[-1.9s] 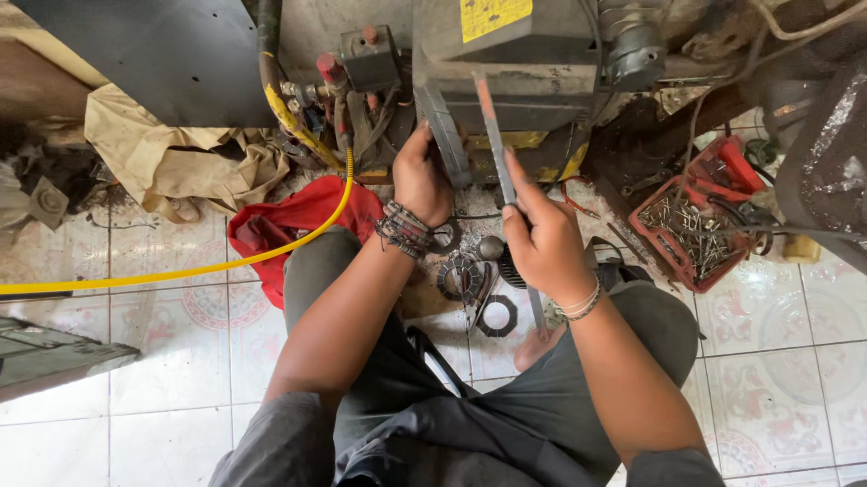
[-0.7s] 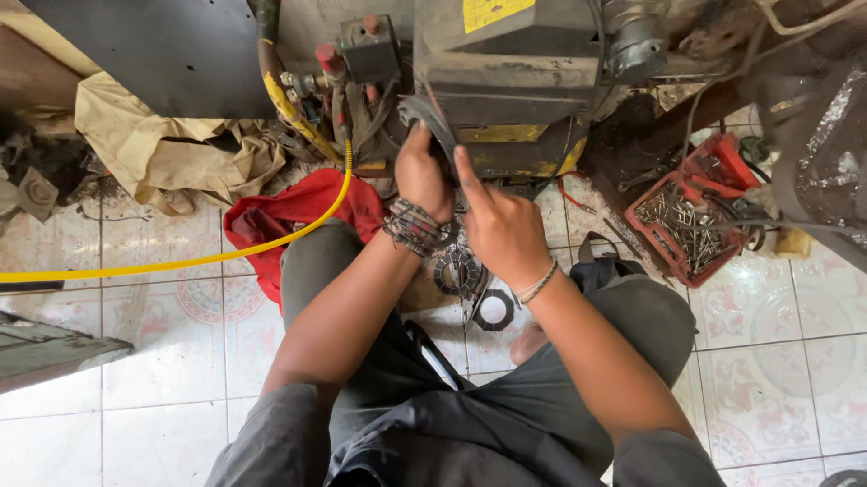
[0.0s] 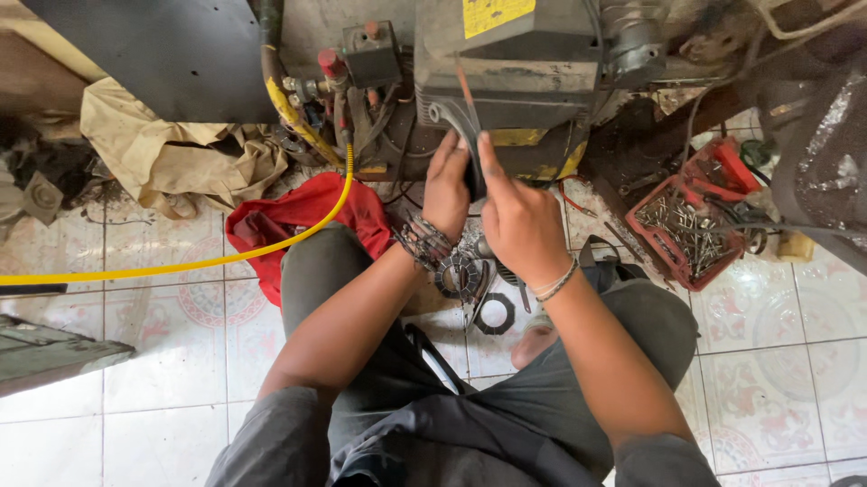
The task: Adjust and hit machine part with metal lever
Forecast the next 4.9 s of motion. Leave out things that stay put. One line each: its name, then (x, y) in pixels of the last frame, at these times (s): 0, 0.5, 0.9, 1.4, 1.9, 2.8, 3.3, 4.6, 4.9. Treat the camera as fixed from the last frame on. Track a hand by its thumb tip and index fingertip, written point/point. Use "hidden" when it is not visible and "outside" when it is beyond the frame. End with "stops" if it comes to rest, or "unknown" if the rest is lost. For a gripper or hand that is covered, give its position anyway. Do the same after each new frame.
curved grey metal brake shoe: (466, 141) (459, 134) (497, 155) (503, 170) (502, 165) (461, 138) (470, 147) (497, 161) (527, 169)
long flat hacksaw blade with orange tip: (493, 187) (548, 175) (555, 182) (552, 184) (545, 180) (502, 200) (500, 202) (520, 210) (554, 222)
left hand: (462, 145)/(462, 123) (452, 134)/(466, 114) (480, 174)/(477, 168) (480, 185)/(480, 182) (482, 184)/(482, 178) (449, 138)/(458, 123) (477, 155)/(481, 139) (492, 168)/(507, 159) (526, 169)/(542, 164)
right hand: (500, 189)/(483, 133) (550, 181)/(566, 126) (553, 178)/(565, 129) (552, 186)/(552, 132) (548, 182)/(557, 133) (504, 213)/(496, 153) (501, 213)/(489, 152) (514, 224)/(517, 156) (550, 234)/(559, 168)

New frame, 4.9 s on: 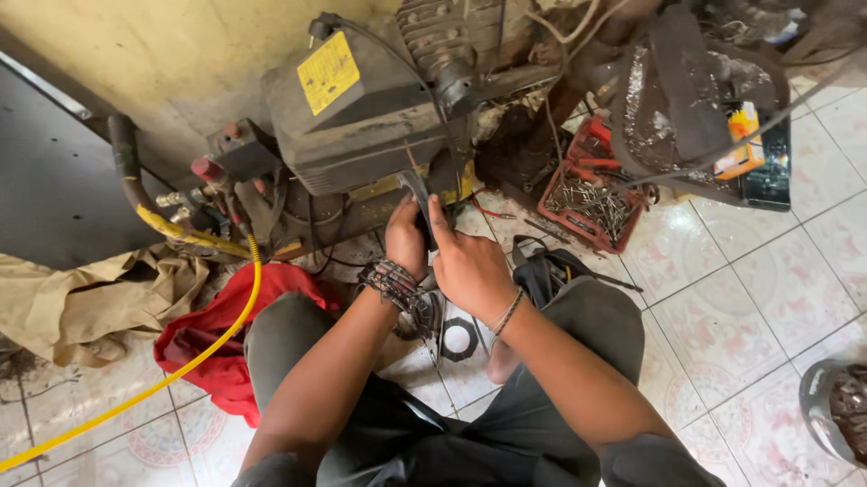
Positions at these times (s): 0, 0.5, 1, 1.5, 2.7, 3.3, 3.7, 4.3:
curved grey metal brake shoe: (421, 203) (487, 206) (518, 205) (496, 188) (391, 174) (378, 174) (373, 172) (397, 173)
long flat hacksaw blade with orange tip: (446, 243) (516, 238) (550, 250) (527, 248) (411, 216) (414, 241) (410, 240) (419, 215)
left hand: (420, 203)/(433, 194) (487, 218)/(494, 212) (527, 207)/(528, 209) (499, 197)/(504, 193) (392, 190)/(397, 173) (380, 185)/(386, 170) (374, 180)/(381, 163) (400, 181)/(410, 168)
right hand: (447, 255)/(431, 197) (514, 248)/(514, 192) (548, 265)/(553, 211) (528, 259)/(524, 204) (424, 232)/(399, 175) (423, 249)/(394, 196) (423, 244)/(392, 192) (430, 227)/(406, 171)

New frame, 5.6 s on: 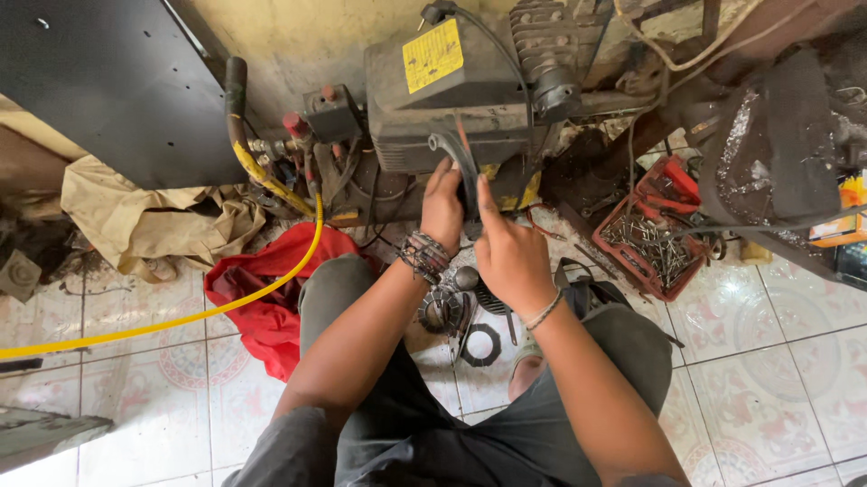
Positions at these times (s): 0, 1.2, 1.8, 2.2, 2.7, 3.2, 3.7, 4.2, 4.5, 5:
curved grey metal brake shoe: (463, 170) (467, 168) (445, 158) (446, 160) (461, 169) (456, 171) (442, 163) (459, 172) stops
long flat hacksaw blade with orange tip: (486, 229) (485, 206) (474, 227) (470, 225) (480, 211) (478, 220) (473, 232) (481, 219) stops
left hand: (456, 171)/(467, 159) (470, 175)/(482, 163) (433, 161)/(443, 148) (438, 166)/(447, 150) (459, 180)/(468, 168) (454, 173)/(464, 157) (436, 160)/(450, 148) (455, 170)/(469, 159) (453, 177)/(463, 164) (455, 175)/(462, 162)
right hand: (492, 237)/(481, 177) (493, 221)/(481, 164) (480, 237)/(467, 182) (479, 236)/(464, 180) (487, 227)/(477, 171) (487, 236)/(472, 178) (481, 243)/(462, 187) (491, 235)/(473, 178) stops

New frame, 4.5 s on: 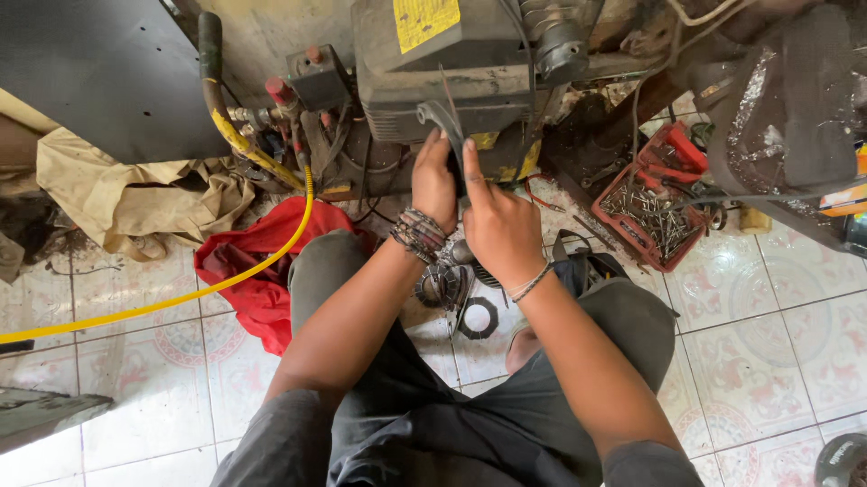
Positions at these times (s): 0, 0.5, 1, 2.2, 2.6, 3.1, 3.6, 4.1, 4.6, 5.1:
curved grey metal brake shoe: (451, 137) (452, 135) (414, 122) (446, 136) (453, 139) (436, 152) (414, 165) (433, 175) (462, 172) (461, 174)
long flat hacksaw blade with orange tip: (474, 187) (476, 184) (458, 207) (475, 201) (479, 195) (458, 197) (423, 253) (442, 273) (474, 241) (481, 238)
left hand: (449, 145)/(460, 130) (451, 142)/(458, 128) (398, 109)/(419, 105) (444, 137)/(454, 123) (451, 141)/(462, 131) (439, 169)/(445, 158) (414, 173)/(422, 160) (434, 184)/(441, 169) (462, 190)/(470, 175) (454, 181)/(454, 168)
right hand: (480, 204)/(468, 140) (486, 202)/(470, 141) (468, 220)/(444, 168) (484, 204)/(468, 147) (488, 205)/(471, 146) (460, 198)/(441, 139) (419, 256)/(402, 198) (438, 272)/(422, 218) (474, 231)/(465, 182) (487, 247)/(474, 187)

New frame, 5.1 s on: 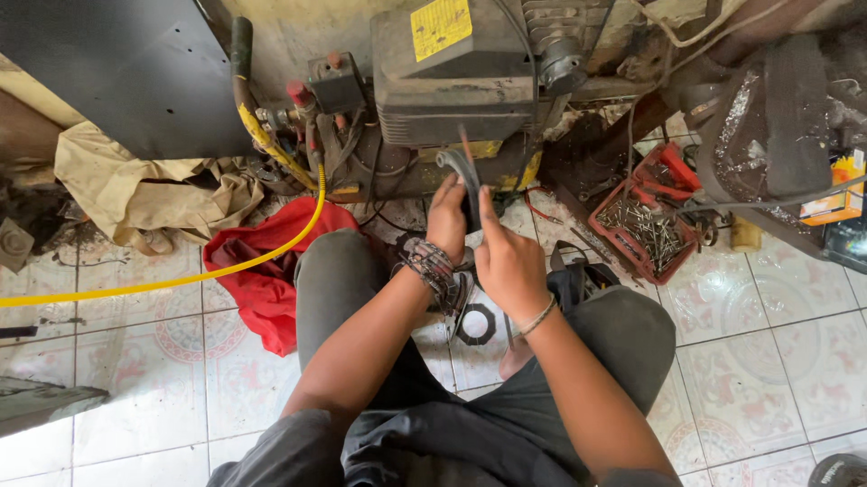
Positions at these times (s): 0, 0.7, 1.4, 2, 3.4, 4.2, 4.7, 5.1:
curved grey metal brake shoe: (467, 180) (471, 186) (467, 176) (466, 183) (490, 181) (464, 187) (476, 198) (488, 174)
long flat hacksaw blade with orange tip: (488, 234) (490, 218) (488, 220) (504, 215) (532, 232) (492, 235) (501, 235) (507, 212)
left hand: (460, 185)/(460, 175) (472, 192)/(475, 181) (475, 181)/(479, 168) (462, 192)/(467, 178) (491, 197)/(476, 204) (468, 181)/(476, 167) (478, 206)/(488, 197) (499, 172)/(511, 166)
right hand: (492, 243)/(482, 186) (496, 230)/(485, 171) (493, 229)/(483, 173) (511, 227)/(510, 171) (526, 226)/(523, 179) (495, 243)/(485, 192) (500, 244)/(494, 188) (510, 212)/(506, 160)

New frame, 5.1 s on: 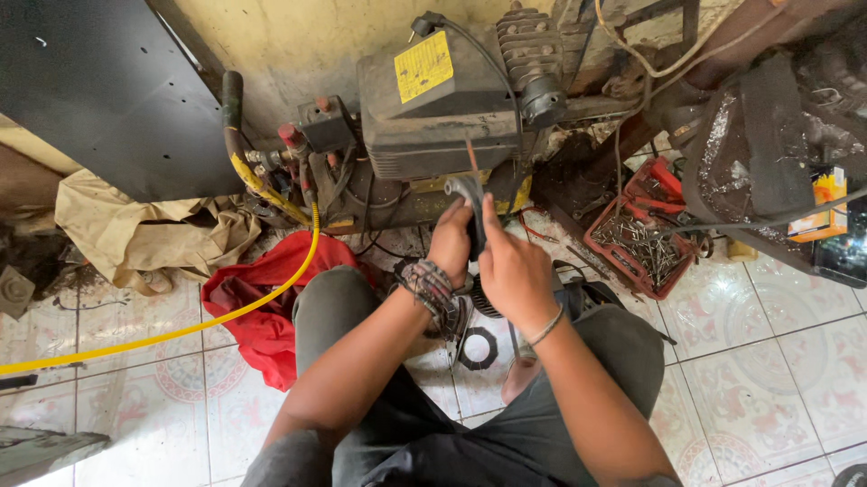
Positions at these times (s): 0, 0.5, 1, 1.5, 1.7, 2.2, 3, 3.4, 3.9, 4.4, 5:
curved grey metal brake shoe: (473, 207) (479, 171) (471, 176) (458, 169) (476, 175) (456, 173) (457, 169) (454, 167) (474, 172) (468, 169) (445, 157)
long flat hacksaw blade with orange tip: (492, 246) (495, 202) (490, 223) (480, 219) (494, 207) (480, 228) (483, 220) (481, 224) (494, 202) (490, 203) (512, 215)
left hand: (484, 205)/(496, 197) (480, 166)/(482, 154) (463, 172)/(466, 163) (463, 166)/(467, 156) (477, 181)/(486, 170) (450, 169)/(458, 159) (458, 167)/(463, 152) (451, 166)/(459, 153) (483, 180)/(492, 166) (473, 175)/(481, 159) (427, 152)/(430, 139)
right hand: (494, 246)/(487, 197) (498, 217)/(492, 163) (495, 234)/(485, 176) (484, 234)/(475, 177) (500, 222)/(492, 164) (487, 237)/(473, 183) (491, 228)/(478, 175) (490, 228)/(475, 173) (500, 210)/(491, 155) (493, 215)/(485, 163) (513, 209)/(514, 167)

